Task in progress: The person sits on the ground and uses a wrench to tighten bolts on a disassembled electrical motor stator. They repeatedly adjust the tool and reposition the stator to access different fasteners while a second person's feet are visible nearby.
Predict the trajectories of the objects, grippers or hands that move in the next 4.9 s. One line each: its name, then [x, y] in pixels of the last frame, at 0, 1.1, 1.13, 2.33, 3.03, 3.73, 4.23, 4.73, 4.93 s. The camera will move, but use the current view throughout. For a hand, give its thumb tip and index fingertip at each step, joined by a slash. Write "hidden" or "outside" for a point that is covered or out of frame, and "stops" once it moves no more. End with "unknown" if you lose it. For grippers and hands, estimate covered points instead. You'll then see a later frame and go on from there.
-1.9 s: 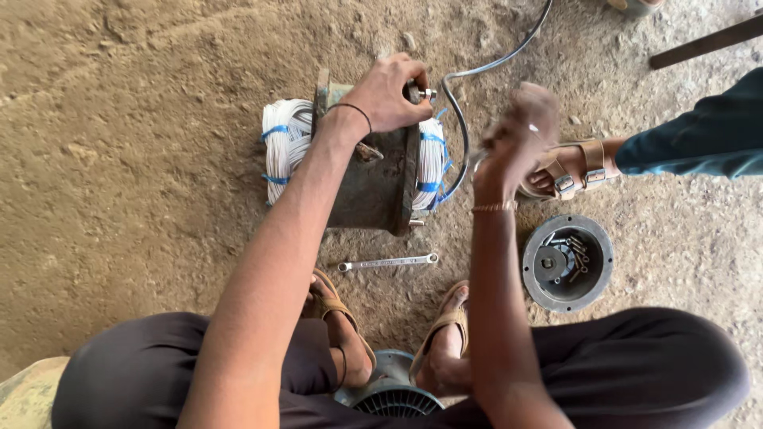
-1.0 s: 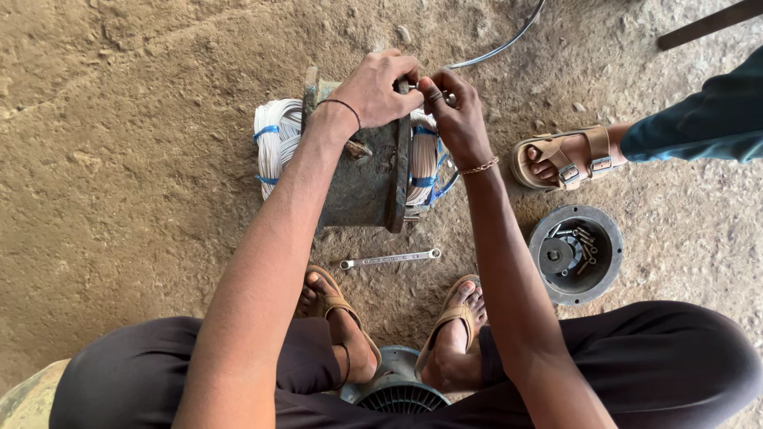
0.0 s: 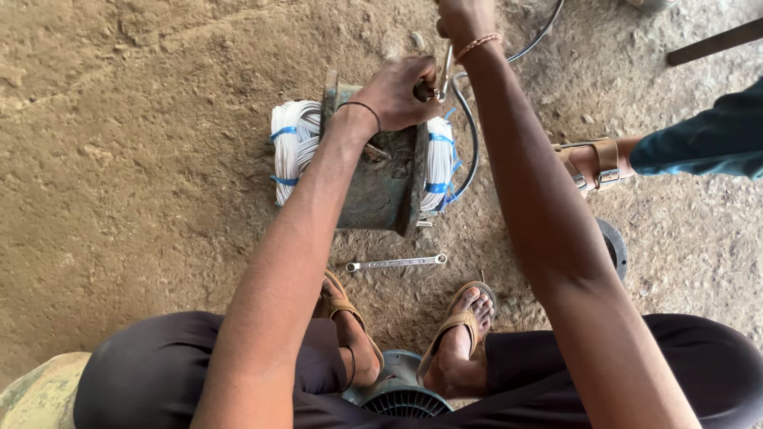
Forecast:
open-end wrench: [446, 67] [454, 53] [448, 52] [474, 81] [458, 123] [508, 134] [446, 125] [481, 124] [479, 114]
left hand: [431, 104]/[423, 93] [432, 105]/[421, 94] [433, 105]/[421, 94] [434, 103]/[426, 92] [434, 100]/[427, 90] [412, 95]/[416, 79] [422, 101]/[418, 83] [417, 94]/[419, 68] [421, 94]/[421, 81]
right hand: outside/[441, 8] outside outside [486, 62]/[469, 52] [471, 137]/[459, 131] [507, 144]/[508, 128] [447, 136]/[449, 104] [478, 138]/[493, 105] [473, 144]/[483, 108]

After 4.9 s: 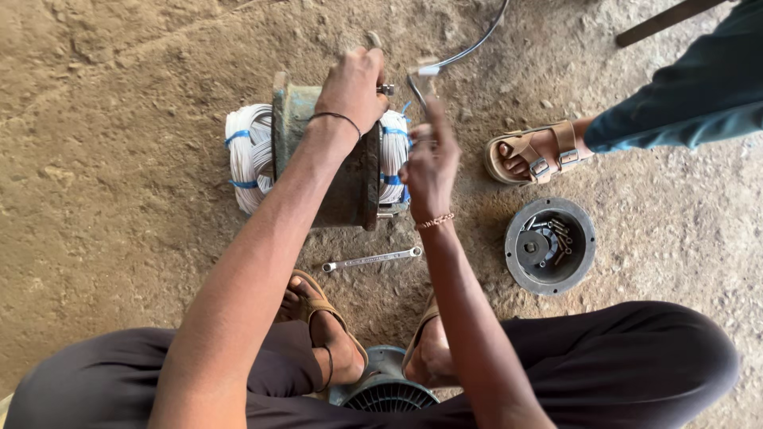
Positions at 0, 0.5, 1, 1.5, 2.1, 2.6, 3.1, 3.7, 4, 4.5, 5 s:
open-end wrench: [429, 105] [417, 100] [472, 95] [403, 82] [409, 95] [404, 82] [433, 94] [404, 80] [411, 87] [429, 89] [454, 89]
left hand: [375, 90]/[373, 77] [379, 94]/[373, 76] [380, 93]/[376, 75] [382, 96]/[378, 78] [382, 96]/[377, 81] [378, 93]/[376, 82] [375, 92]/[373, 78] [377, 94]/[375, 72] [376, 99]/[376, 82] stops
right hand: [426, 135]/[433, 99] [414, 130]/[405, 125] [445, 119]/[451, 100] [391, 77]/[392, 104] [401, 78]/[390, 102] [387, 81]/[389, 95] [412, 92]/[405, 82] [394, 76]/[389, 99] [390, 92]/[396, 104] [419, 76]/[404, 91] [463, 47]/[437, 64]

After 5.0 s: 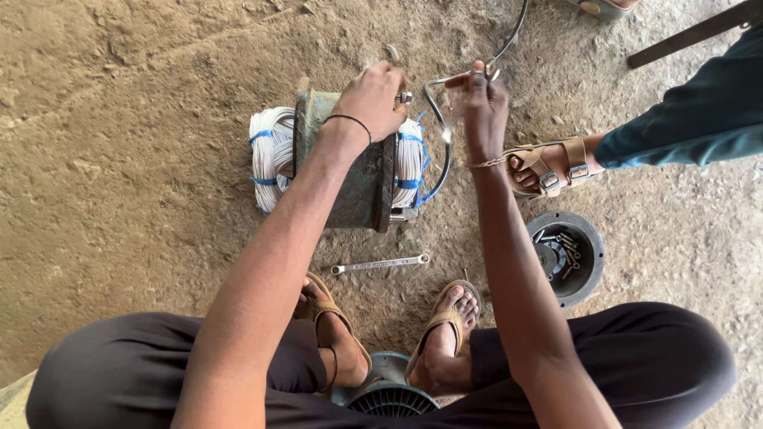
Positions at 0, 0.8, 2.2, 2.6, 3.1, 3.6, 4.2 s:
open-end wrench: [470, 100] [428, 130] [422, 127] [425, 129] [436, 85] [508, 136] [455, 124]
left hand: [399, 107]/[394, 85] [402, 105]/[398, 95] [407, 100]/[403, 87] [413, 102]/[404, 86] [414, 94]/[406, 68] [412, 98]/[407, 85] [409, 99]/[405, 86]
right hand: [480, 60]/[454, 76] [435, 137]/[433, 131] [423, 132]/[423, 120] [425, 132]/[425, 123] [432, 82]/[430, 72] [548, 132]/[529, 123] [462, 140]/[454, 134]

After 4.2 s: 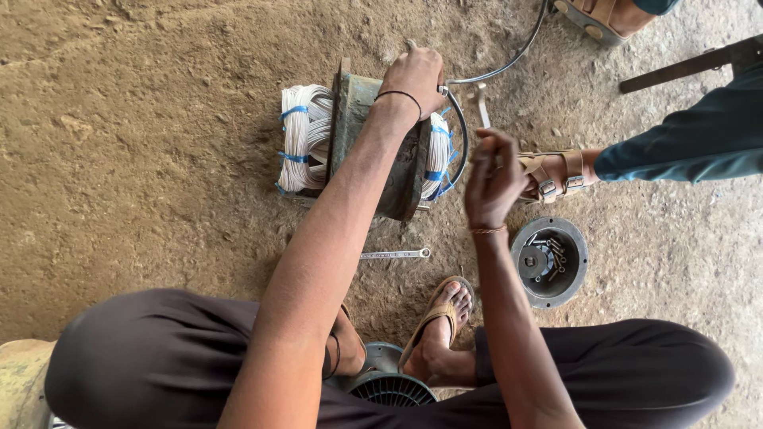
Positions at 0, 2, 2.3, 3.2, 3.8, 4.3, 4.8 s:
open-end wrench: [485, 122] [628, 126] [663, 203] hidden hidden [443, 79] [456, 97]
double-ended ring spanner: [387, 255] [387, 255] [387, 255] [387, 255] [387, 258] [418, 257] [484, 224]
left hand: [432, 94]/[430, 81] [502, 138]/[499, 115] [485, 229]/[492, 226] [450, 61]/[450, 91] unknown
right hand: [492, 137]/[481, 131] [656, 89]/[635, 119] [661, 184]/[643, 183] [521, 197]/[515, 197] [391, 246]/[383, 263] [426, 246]/[415, 248] [481, 213]/[476, 207]

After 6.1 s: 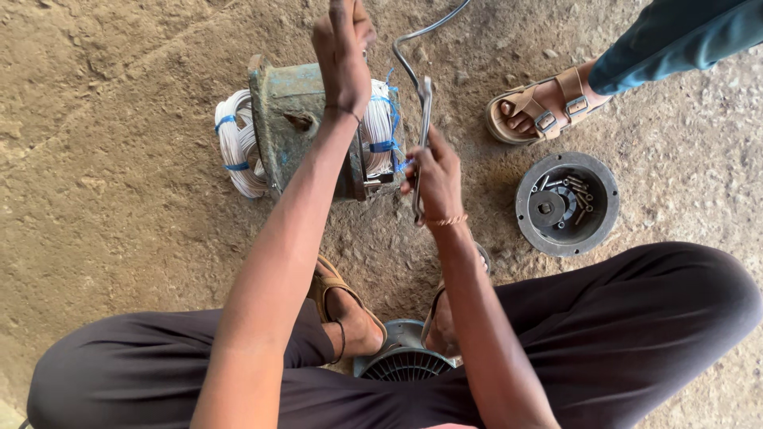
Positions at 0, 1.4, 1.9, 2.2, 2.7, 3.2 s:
double-ended ring spanner: [423, 149] [398, 61] [382, 103] [386, 109] [413, 119] [431, 161]
left hand: [333, 8]/[349, 47] [351, 4]/[364, 47] unknown
right hand: [418, 149]/[428, 117] [379, 54]/[393, 72] [388, 132]/[392, 95] [390, 136]/[393, 103] [411, 140]/[422, 111] [427, 135]/[446, 119]

